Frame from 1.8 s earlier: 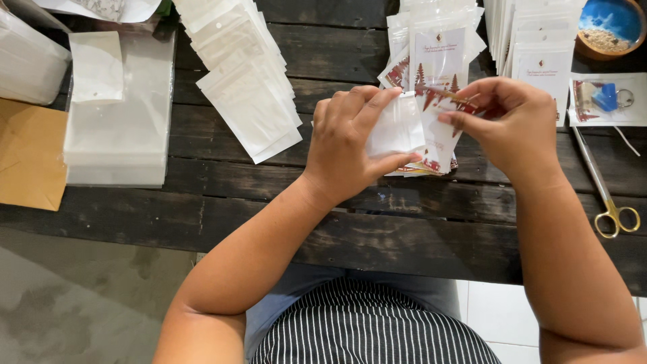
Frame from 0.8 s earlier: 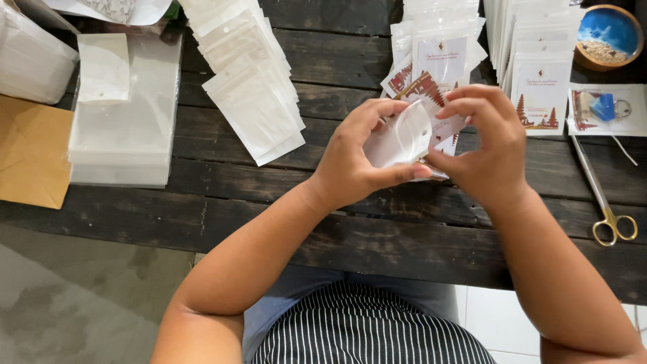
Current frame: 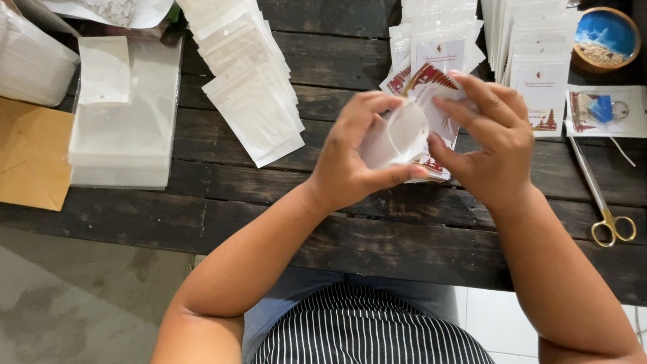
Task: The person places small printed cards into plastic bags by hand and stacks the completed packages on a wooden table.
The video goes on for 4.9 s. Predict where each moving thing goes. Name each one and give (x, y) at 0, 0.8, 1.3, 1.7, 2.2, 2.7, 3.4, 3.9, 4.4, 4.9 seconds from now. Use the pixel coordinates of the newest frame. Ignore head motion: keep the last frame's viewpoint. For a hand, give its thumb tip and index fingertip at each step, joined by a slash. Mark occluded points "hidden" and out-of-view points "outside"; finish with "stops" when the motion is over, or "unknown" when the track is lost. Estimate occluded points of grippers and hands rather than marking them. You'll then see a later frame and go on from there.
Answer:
clear zip bag with white back: (394, 139) (376, 122) (378, 122) (381, 132) (375, 127) (381, 129) (386, 132) (390, 143) (388, 132) (408, 127)
printed card with red temples: (437, 99) (427, 108) (421, 120) (414, 130) (419, 113) (400, 126) (383, 134) (382, 145) (379, 137) (405, 128)
left hand: (422, 172)/(402, 105) (410, 145)/(381, 84) (405, 146)/(385, 88) (407, 157)/(396, 100) (410, 153)/(386, 88) (413, 156)/(393, 93) (415, 159)/(395, 95) (424, 168)/(406, 104) (420, 167)/(393, 87) (378, 132)/(390, 123)
right hand: (427, 126)/(440, 97) (430, 127)/(442, 92) (429, 133)/(426, 110) (419, 147)/(417, 112) (451, 111)/(455, 96) (432, 126)/(435, 106) (438, 125)/(413, 124) (428, 146)/(407, 146) (401, 182)/(398, 129) (403, 144)/(420, 149)

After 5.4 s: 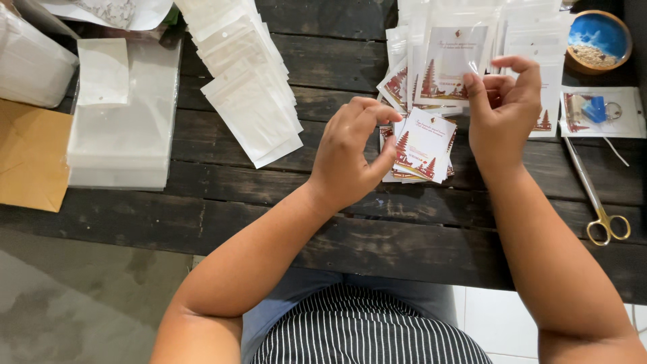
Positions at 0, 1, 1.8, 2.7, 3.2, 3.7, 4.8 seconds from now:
clear zip bag with white back: (453, 56) (436, 60) (419, 64) stops
printed card with red temples: (451, 67) (438, 71) (422, 74) stops
clear zip bag with white back: (251, 112) (251, 112) (251, 112) (251, 111) (246, 57) (388, 132) (413, 107)
left hand: (391, 138)/(399, 119) (403, 128)/(388, 83) (407, 116)/(400, 75) (248, 96)/(182, 80) (235, 48)/(227, 62) (374, 129)/(396, 111) (406, 140)/(389, 146)
right hand: (467, 73)/(490, 65) (451, 87)/(459, 72) (441, 90)/(455, 48) (440, 89)/(445, 58) (443, 87)/(447, 58) (398, 146)/(403, 135) (403, 144)/(413, 145)

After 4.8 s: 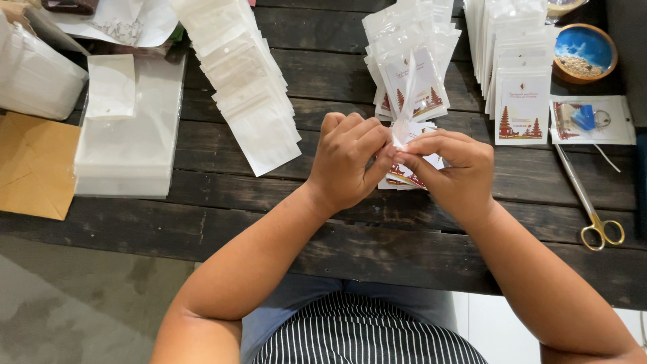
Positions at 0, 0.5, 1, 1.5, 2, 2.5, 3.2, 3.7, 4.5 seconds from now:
clear zip bag with white back: (402, 116) (393, 122) (394, 150) (384, 147) (388, 151) (375, 142) (382, 156) (384, 158) (373, 143)
printed card with red temples: (419, 154) (419, 154) (419, 154) (419, 154) (419, 154) (419, 154) (440, 128) (426, 136) (439, 114)
left hand: (397, 148)/(382, 154) (392, 147)/(377, 166) (410, 168)/(402, 109) (400, 162)/(394, 116) (402, 175)/(401, 110) (389, 165)/(384, 105) (399, 187)/(397, 126) (406, 190)/(398, 132) (397, 165)/(381, 108)
right hand: (396, 152)/(405, 153) (401, 147)/(409, 154) (403, 159)/(422, 159) (410, 141)/(402, 135) (396, 158)/(398, 141) (423, 132)/(429, 121) (449, 125)/(454, 121) (421, 174)/(433, 110) (435, 148)/(471, 83)

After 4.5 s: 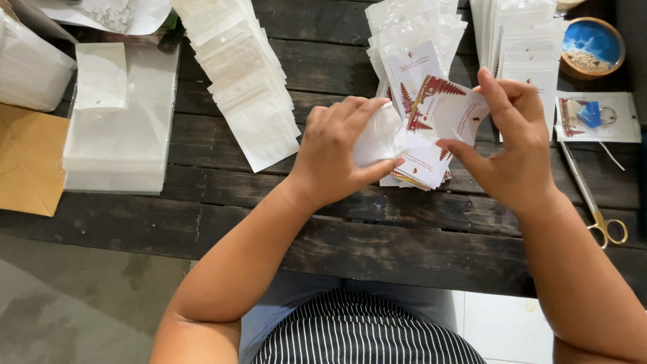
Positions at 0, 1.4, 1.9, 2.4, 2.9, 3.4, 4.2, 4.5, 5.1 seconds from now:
clear zip bag with white back: (377, 139) (380, 142) (380, 150) (375, 142) (391, 148) (396, 159) (381, 116) (329, 71) (340, 31)
printed card with red temples: (447, 109) (426, 138) (414, 150) (412, 126) (386, 150) (388, 161) (375, 124) (328, 81) (339, 42)
left hand: (401, 162)/(386, 102) (401, 166)/(395, 106) (402, 176)/(404, 117) (406, 164)/(387, 95) (418, 177)/(404, 107) (424, 187)/(418, 120) (357, 114)/(362, 97) (310, 85)/(300, 56) (334, 50)/(321, 21)
right hand: (440, 144)/(481, 76) (433, 157)/(435, 128) (425, 170)/(423, 135) (443, 146)/(449, 112) (432, 159)/(424, 138) (428, 169)/(419, 166) (464, 113)/(462, 105) (467, 96)/(463, 95) (469, 96)/(463, 97)

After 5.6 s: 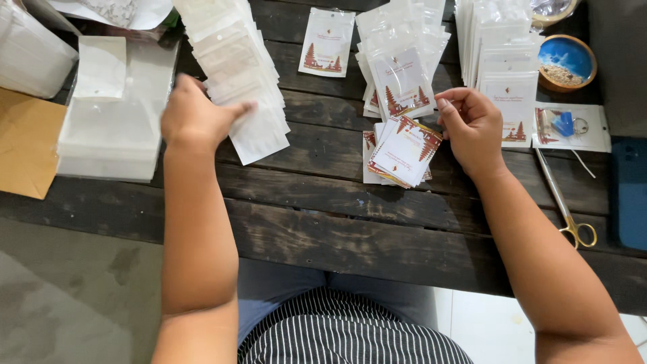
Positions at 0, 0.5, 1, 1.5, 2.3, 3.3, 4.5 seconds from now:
clear zip bag with white back: (250, 119) (236, 110) (305, 88) (361, 144) (394, 119) (390, 126) (384, 153)
left hand: (254, 107)/(198, 87) (211, 90)/(212, 85) (298, 90)/(307, 72) (394, 133)/(400, 128) (401, 160)/(391, 157) (390, 153)/(383, 160) (409, 172)/(408, 123)
right hand: (443, 100)/(439, 98) (441, 101)/(437, 99) (442, 113)/(438, 111) (404, 148)/(409, 151) (401, 161)/(414, 163) (410, 154)/(418, 160) (407, 158)/(405, 154)

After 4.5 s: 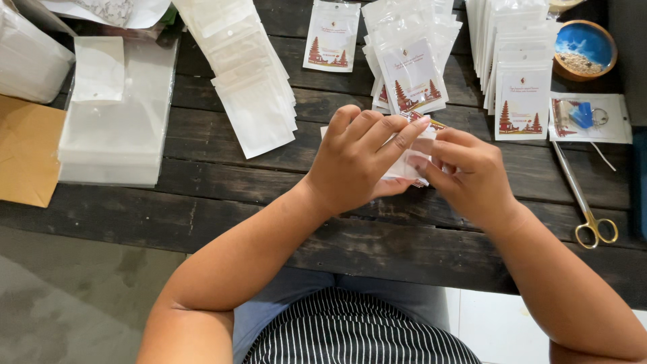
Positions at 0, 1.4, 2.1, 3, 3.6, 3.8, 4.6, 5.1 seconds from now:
clear zip bag with white back: (399, 157) (395, 157) (395, 158) (393, 156) (368, 117) (375, 124) (379, 131) (375, 142)
printed card with red temples: hidden (444, 118) (437, 131) (440, 129) (442, 103) (453, 95) (419, 127) (406, 137)
left hand: (423, 174)/(423, 123) (417, 191)/(411, 125) (411, 186)/(401, 126) (413, 192)/(406, 124) (399, 146)/(373, 86) (402, 146)/(381, 88) (405, 159)/(388, 94) (403, 165)/(397, 112)
right hand: (420, 158)/(418, 155) (447, 123)/(459, 107) (462, 109)/(471, 109) (418, 140)/(443, 108) (432, 132)/(456, 95) (444, 126)/(485, 77) (431, 141)/(430, 113) (421, 153)/(412, 125)

